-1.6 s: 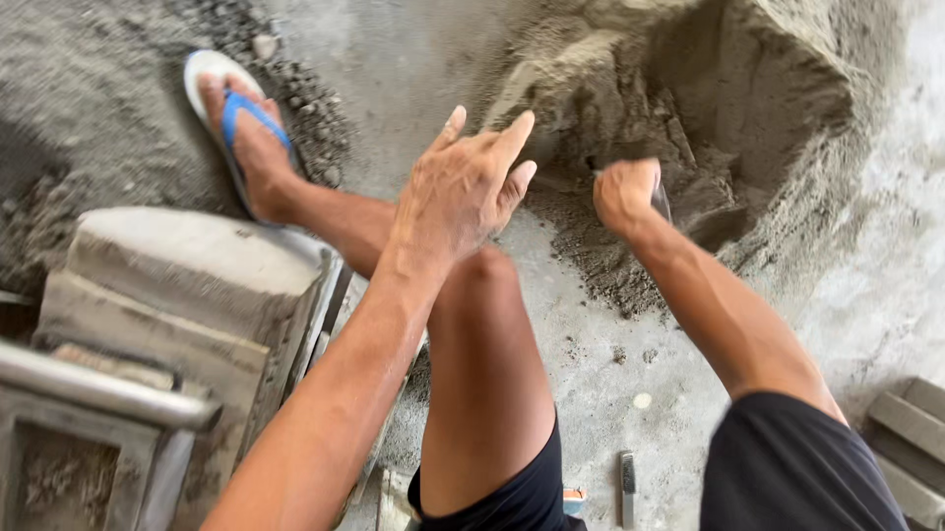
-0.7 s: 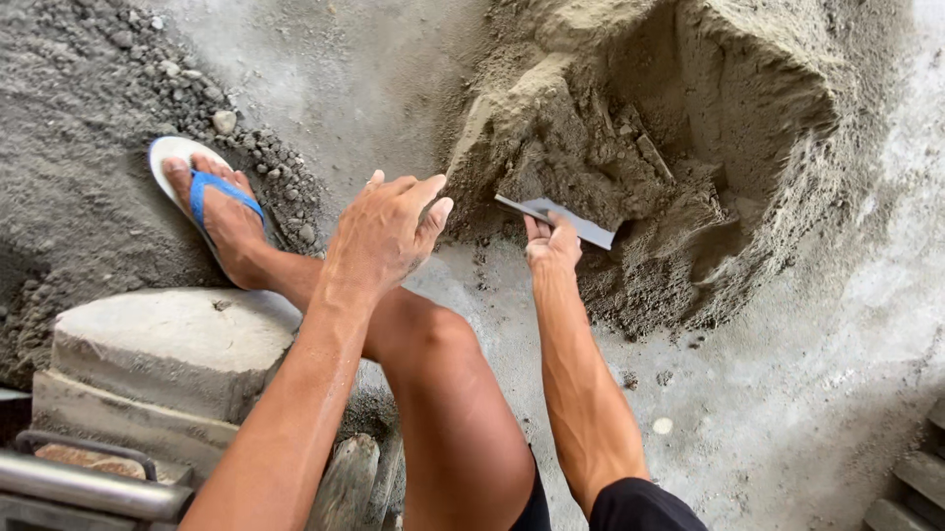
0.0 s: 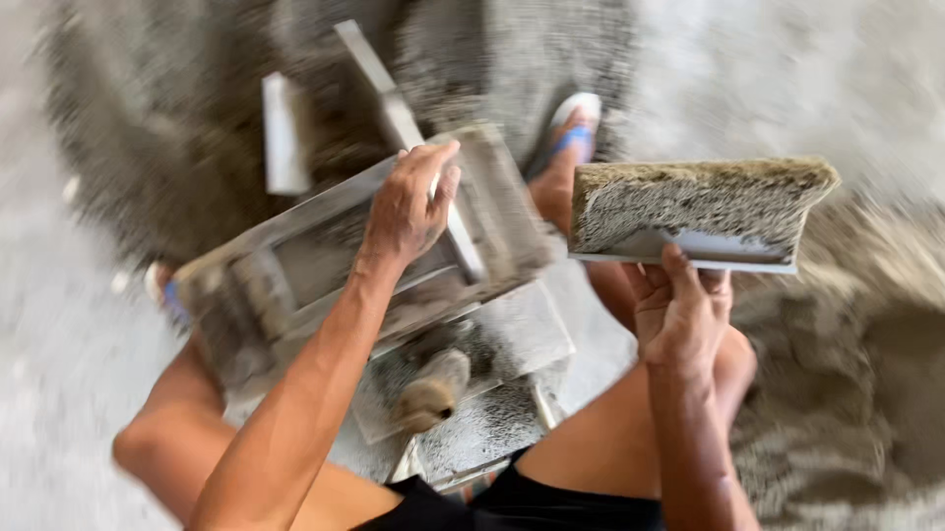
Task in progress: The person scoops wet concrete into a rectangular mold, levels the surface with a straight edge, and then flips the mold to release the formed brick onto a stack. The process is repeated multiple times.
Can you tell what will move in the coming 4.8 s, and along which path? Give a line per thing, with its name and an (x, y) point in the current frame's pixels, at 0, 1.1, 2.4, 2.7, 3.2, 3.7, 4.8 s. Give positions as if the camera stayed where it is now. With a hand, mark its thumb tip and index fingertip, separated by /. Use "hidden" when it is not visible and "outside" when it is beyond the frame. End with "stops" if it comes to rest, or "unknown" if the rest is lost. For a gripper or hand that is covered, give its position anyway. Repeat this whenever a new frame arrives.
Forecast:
flat gray metal scraper: (687, 233) (270, 292) (377, 201) (317, 267) (398, 153) (411, 191) (438, 182)
left hand: (456, 176)/(458, 151) (196, 291)/(201, 252) (144, 317)/(144, 271) (204, 291)/(202, 251) (268, 269)/(263, 236) (269, 276)/(258, 241) (269, 277)/(255, 242)
right hand: (671, 256)/(693, 247) (283, 305)/(283, 236) (373, 209)/(405, 188) (319, 284)/(338, 235) (424, 189)/(446, 161) (418, 204)/(436, 174) (432, 194)/(471, 170)

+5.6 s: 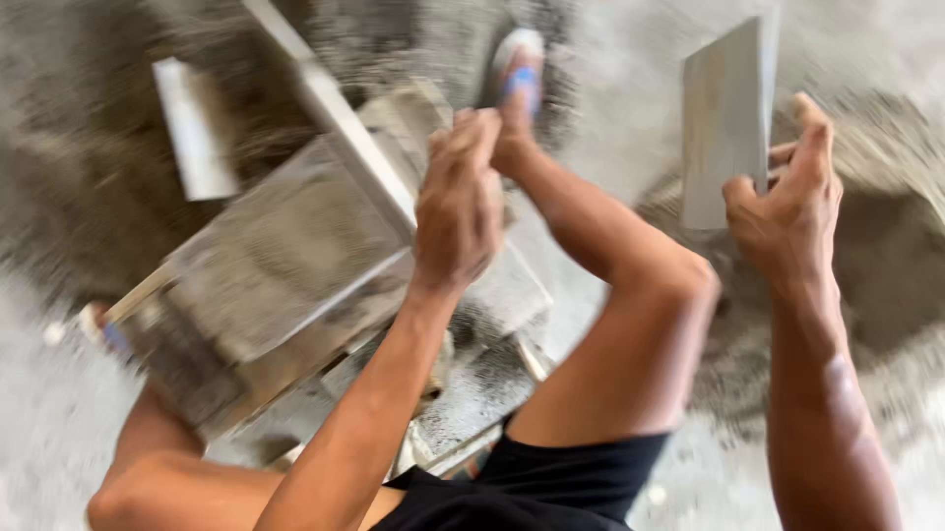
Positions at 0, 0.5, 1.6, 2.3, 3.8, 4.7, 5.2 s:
flat gray metal scraper: (727, 125) (825, 269) hidden hidden (753, 310) stops
metal press lid with raised grip: (180, 358) hidden (178, 363) (288, 254) (285, 263) stops
steel pipe: (362, 155) (362, 155) (362, 155) (355, 171) (284, 324) (254, 285) (308, 313)
left hand: (485, 180)/(493, 128) (782, 257)/(786, 247) (181, 354)/(149, 389) (301, 283)/(259, 252) (280, 327)/(212, 268) (294, 327)/(220, 268) (283, 329)/(214, 271)
right hand: (745, 186)/(799, 103) (803, 295)/(828, 259) (312, 284)/(299, 250) (398, 202)/(408, 204) (208, 310)/(268, 339) (217, 312)/(270, 299) (252, 295)/(289, 320)

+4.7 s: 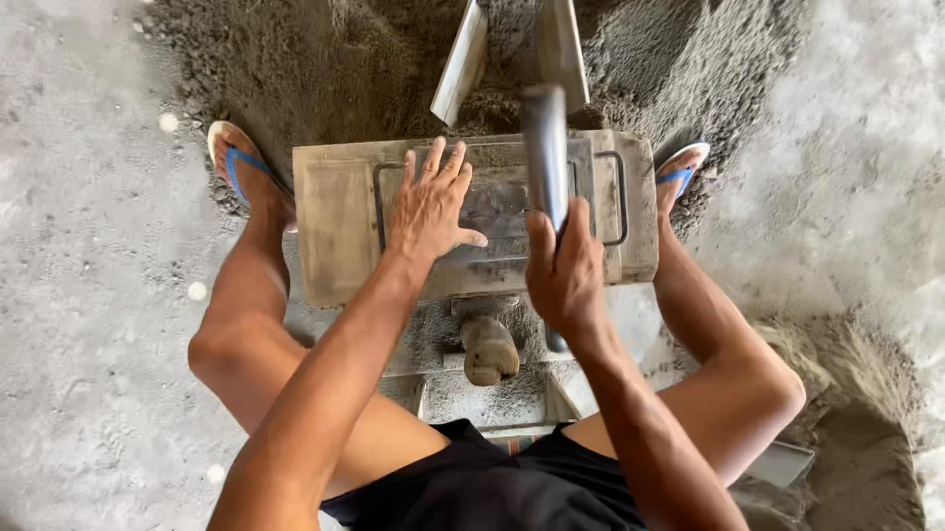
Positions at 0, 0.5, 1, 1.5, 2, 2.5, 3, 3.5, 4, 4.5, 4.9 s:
rectangular metal brick mold with handles: (499, 207) (499, 207) (499, 207) (499, 207) (499, 215) (501, 230) (493, 137) (514, 371) (500, 327) (505, 321) (505, 321)
metal press lid with raised grip: (498, 207) (498, 207) (498, 207) (498, 207) (498, 207) (504, 228) (494, 131) (514, 380) (514, 382) stops
steel pipe: (551, 214) (537, 254) (522, 259) (576, 272) (636, 198) (634, 211) stops
left hand: (490, 254)/(468, 175) (482, 250)/(467, 175) (480, 235)/(472, 174) (500, 238)/(462, 176) (383, 170)/(388, 196) (407, 190)/(394, 207) (391, 83)/(371, 99) (410, 320)/(410, 335) (424, 311)/(426, 324) (414, 330)/(413, 343) (527, 420)/(534, 367)
right hand: (540, 217)/(542, 229) (520, 216)/(517, 249) (503, 232)/(499, 257) (563, 237)/(548, 264) (623, 203)/(647, 201) (598, 176)/(594, 178) (596, 82)/(589, 87) (630, 325)/(618, 338) (595, 305)/(579, 321) (608, 306)/(604, 301) (585, 413)/(578, 389)

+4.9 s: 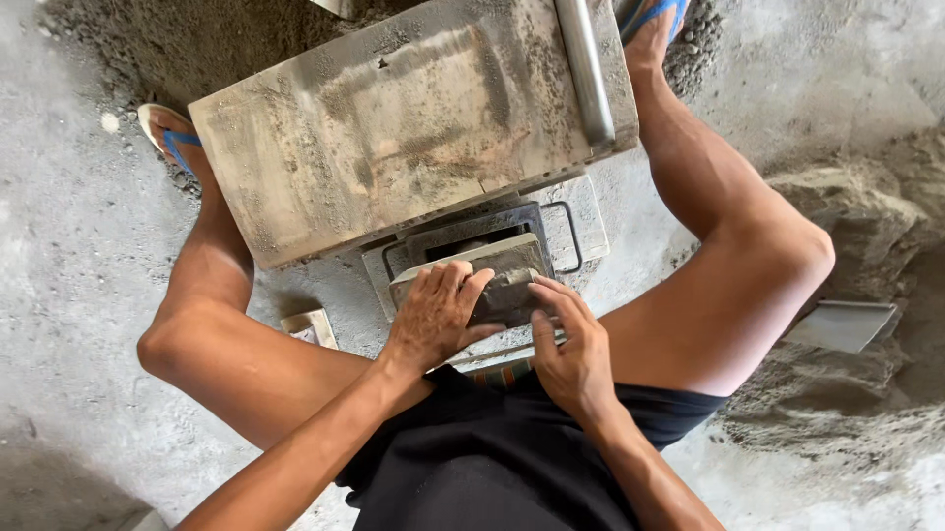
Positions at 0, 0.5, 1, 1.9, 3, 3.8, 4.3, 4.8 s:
metal press lid with raised grip: (487, 298) (490, 291) (261, 170) (246, 194) (246, 194) hidden hidden hidden
fresh concrete brick: (480, 263) (480, 263) (480, 263) (478, 286) hidden hidden hidden outside
left hand: (498, 337)/(487, 278) (508, 329)/(486, 276) (294, 183)/(245, 176) (358, 265)/(404, 270) unknown
right hand: (540, 317)/(529, 292) (528, 323)/(511, 306) (249, 154)/(245, 159) (593, 234)/(563, 234) unknown

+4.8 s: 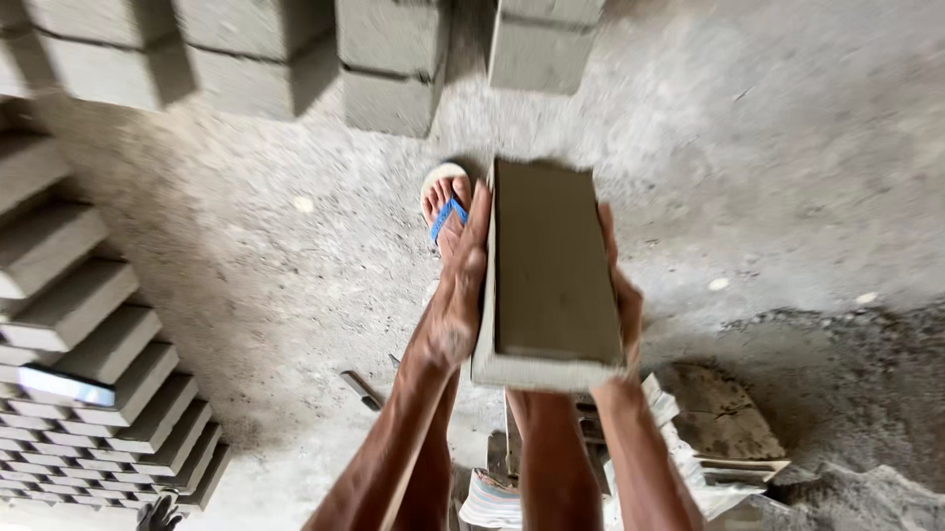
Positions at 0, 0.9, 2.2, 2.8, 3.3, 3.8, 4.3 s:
fresh concrete brick: (549, 273) (529, 127) (541, 87) stops
black rectangular base plate: hidden (528, 183) (505, 421) outside hidden outside outside
left hand: (476, 268)/(486, 201) (480, 94)/(483, 71) (434, 389)/(464, 345) outside unknown
right hand: (618, 272)/(604, 219) (594, 99)/(561, 100) (570, 383)/(569, 334) unknown

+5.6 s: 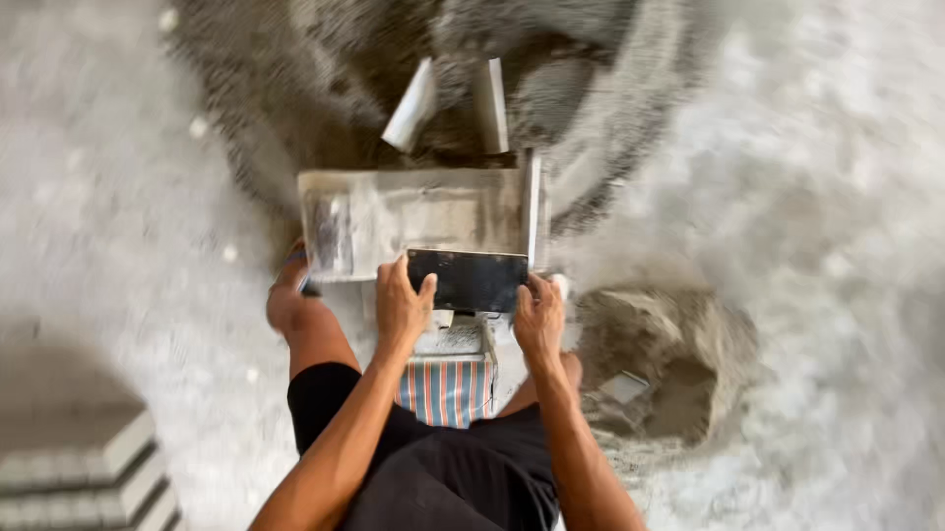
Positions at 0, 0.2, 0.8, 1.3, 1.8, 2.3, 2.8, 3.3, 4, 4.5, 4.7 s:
cement-stained scoop plate: (411, 105) (411, 105) (411, 105) (411, 105) (411, 105) (411, 105) (411, 105) (411, 105) (411, 105) outside outside
cement-stained scoop plate: (492, 106) (492, 106) (492, 106) (492, 106) (492, 106) (492, 106) (492, 106) (492, 106) (492, 106) (576, 24) outside
rectangular metal brick mold with handles: (454, 290) (454, 290) (454, 290) (454, 290) (454, 290) (454, 290) (452, 292) (448, 289) (451, 215) hidden hidden
black rectangular base plate: (467, 280) (474, 252) (465, 149) (447, 206) (449, 212) (449, 212) (449, 212) (449, 212) (449, 212) hidden hidden
left hand: (436, 275)/(408, 253) (448, 257)/(417, 243) (450, 165)/(418, 146) (432, 215)/(402, 198) (416, 234)/(406, 241) (385, 297)/(391, 290) (400, 284)/(397, 287) (365, 270)/(375, 288) (374, 131)/(372, 132) (341, 14)/(335, 14) outside
right hand: (526, 284)/(532, 271) (521, 265)/(526, 249) (489, 165)/(508, 149) (470, 218)/(489, 201) (504, 230)/(510, 238) (494, 300)/(498, 289) (508, 275)/(512, 284) (526, 271)/(516, 280) (537, 157)/(542, 157) (588, 32)/(590, 34) outside

